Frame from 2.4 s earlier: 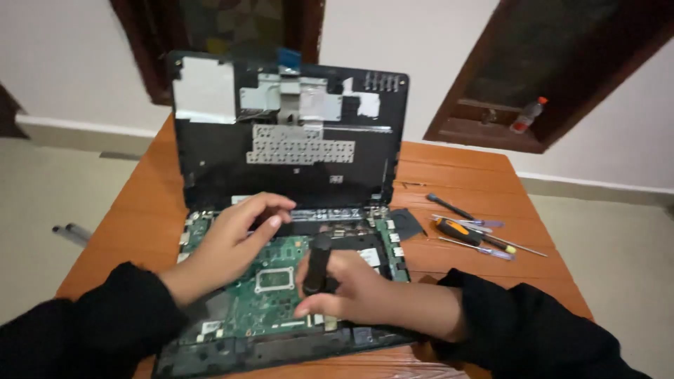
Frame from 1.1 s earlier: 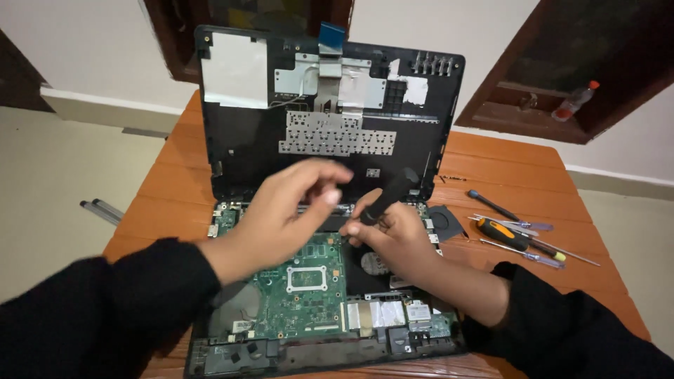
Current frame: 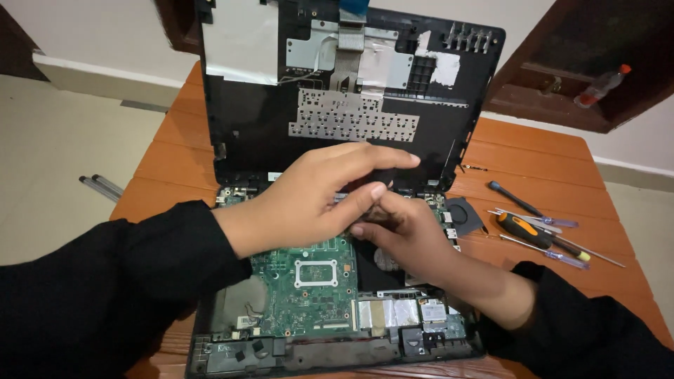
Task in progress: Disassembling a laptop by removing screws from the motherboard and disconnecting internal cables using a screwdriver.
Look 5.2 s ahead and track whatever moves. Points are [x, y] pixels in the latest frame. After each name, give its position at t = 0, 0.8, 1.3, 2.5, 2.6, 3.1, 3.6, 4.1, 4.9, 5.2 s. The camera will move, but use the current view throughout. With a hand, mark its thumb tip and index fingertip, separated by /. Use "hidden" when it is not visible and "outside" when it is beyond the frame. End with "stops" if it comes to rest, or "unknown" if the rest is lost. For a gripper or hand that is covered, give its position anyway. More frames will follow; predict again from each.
black-handled screwdriver: [377, 184] [368, 196] [368, 192] [415, 184] [425, 177] [402, 192] [398, 197] [416, 206] [411, 197] [430, 202]
left hand: [380, 186]/[412, 162] [400, 195]/[409, 174] [389, 184]/[404, 180] [348, 180]/[365, 151] [343, 169]/[360, 149] [332, 156]/[351, 150] [337, 159]/[352, 152] [344, 158]/[357, 157] [351, 162]/[361, 164] [354, 162]/[363, 171]
right hand: [354, 228]/[359, 223] [342, 227]/[346, 221] [373, 213]/[353, 187] [388, 203]/[419, 143] [407, 190]/[414, 144] [390, 202]/[390, 166] [406, 200]/[385, 164] [390, 233]/[419, 204] [404, 188]/[390, 153] [404, 223]/[416, 197]

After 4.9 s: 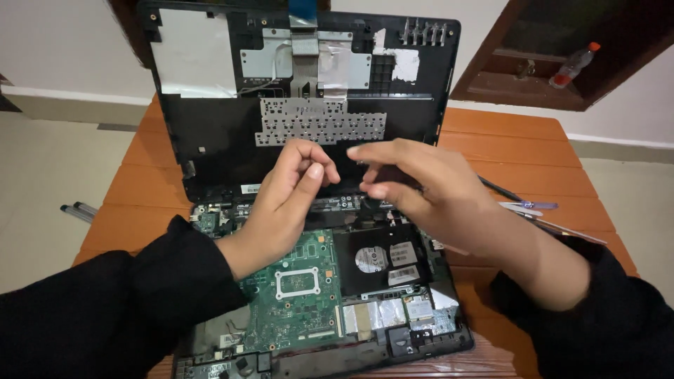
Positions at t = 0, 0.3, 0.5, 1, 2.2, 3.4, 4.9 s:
black-handled screwdriver: [379, 196] [399, 199] [402, 186] [394, 191] [362, 206] [363, 205] [360, 201]
left hand: [317, 167]/[329, 168] [321, 166]/[333, 175] [322, 167]/[333, 187] [329, 169]/[337, 192] [330, 174]/[334, 193] [351, 300]/[357, 279] [332, 312]/[347, 293]
right hand: [371, 188]/[354, 155] [375, 222]/[387, 195] [385, 198]/[365, 193] [441, 182]/[370, 188] [363, 200]/[356, 175] [384, 203]/[348, 176] [385, 192]/[359, 184]

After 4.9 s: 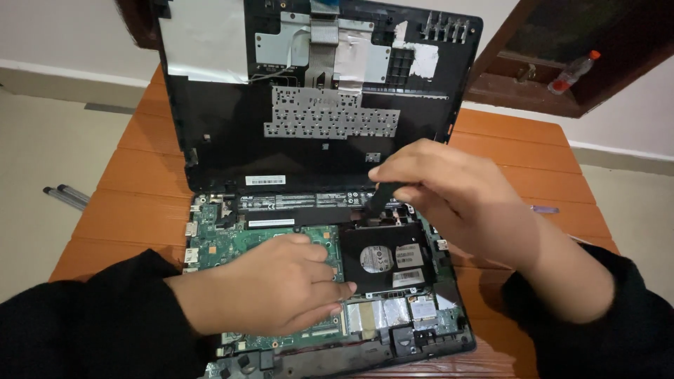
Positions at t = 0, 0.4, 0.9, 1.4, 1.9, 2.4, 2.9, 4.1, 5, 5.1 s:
black-handled screwdriver: [379, 199] [398, 198] [515, 217] [513, 242] [510, 245] [513, 247] [513, 247] [482, 235] [488, 227] [489, 227]
right hand: [406, 191]/[377, 182] [376, 207]/[391, 188] [513, 221]/[519, 203] [508, 250]/[523, 225] [504, 256]/[521, 228] [506, 259]/[525, 230] [507, 257]/[527, 228] [486, 238]/[507, 225] [516, 226]/[524, 205] [510, 223]/[537, 223]

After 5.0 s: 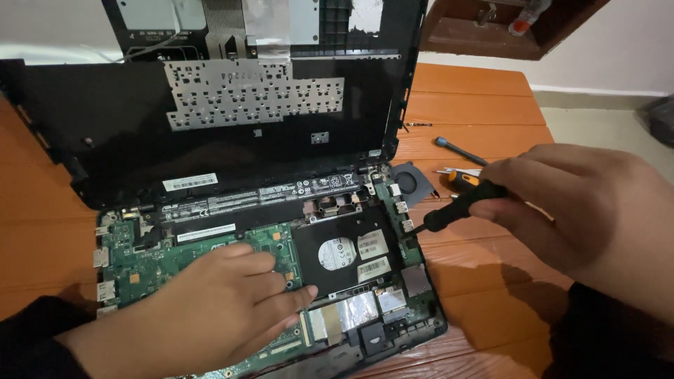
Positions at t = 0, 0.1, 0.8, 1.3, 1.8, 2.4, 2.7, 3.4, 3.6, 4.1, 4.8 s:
black-handled screwdriver: [455, 208] [456, 209] [445, 224] [433, 233] [431, 153] [423, 154] [436, 162] [421, 201] [421, 201] [421, 202] [412, 206]
right hand: [485, 206]/[492, 180] [477, 204]/[507, 200] [533, 272]/[460, 210] [451, 256]/[434, 232] [445, 164]/[438, 138] [432, 163]/[430, 143] [436, 174]/[441, 152] [424, 242]/[430, 244] [420, 240]/[431, 247] [419, 240]/[431, 250] [417, 254]/[424, 253]

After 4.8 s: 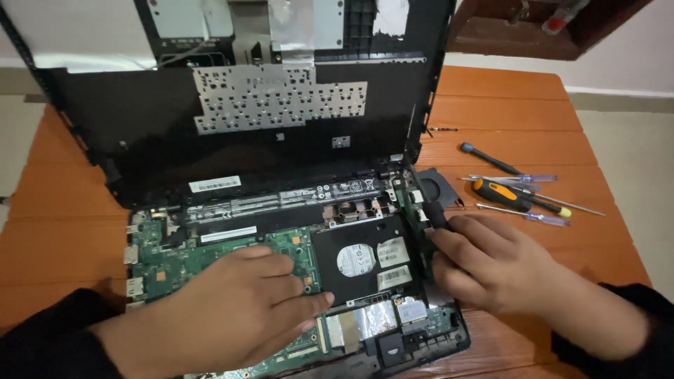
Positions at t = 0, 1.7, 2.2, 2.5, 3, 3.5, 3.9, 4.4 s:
black-handled screwdriver: [434, 213] [415, 239] [419, 238] [416, 241] [412, 242] [412, 244] [408, 234] [399, 191]
left hand: [314, 325]/[330, 301] outside unknown
right hand: [438, 263]/[445, 262] [427, 297]/[404, 281] [428, 295]/[407, 281] [428, 297]/[405, 283] [428, 303]/[401, 284] [425, 301]/[402, 287] [413, 287]/[396, 278] [391, 211]/[403, 152]

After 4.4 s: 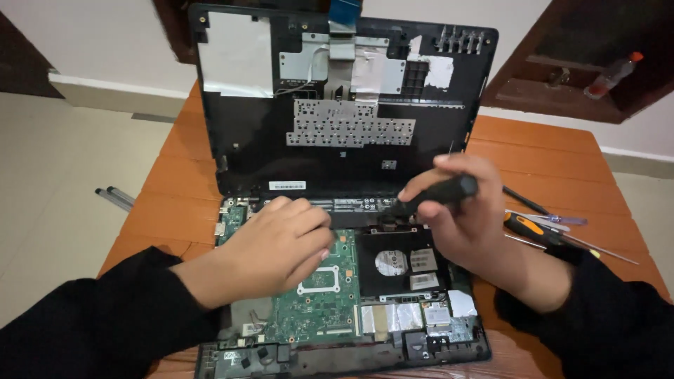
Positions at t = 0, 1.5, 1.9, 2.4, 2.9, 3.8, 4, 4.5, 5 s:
black-handled screwdriver: [434, 196] [411, 192] [401, 206] [439, 195] [422, 220] hidden hidden [424, 194] [420, 216]
left hand: [324, 252]/[322, 248] [325, 252]/[322, 249] [335, 254]/[329, 246] [482, 176]/[438, 155] [391, 217]/[392, 224] [430, 216]/[425, 201] [410, 189]/[407, 195] [399, 197]/[405, 193] [402, 196]/[391, 201]
right hand: [426, 209]/[439, 168] [399, 207]/[403, 153] [379, 224]/[377, 196] [390, 215]/[387, 208] [402, 228]/[422, 227] [405, 218]/[419, 222] [409, 214]/[435, 217] [394, 216]/[388, 207] [388, 225]/[412, 220]

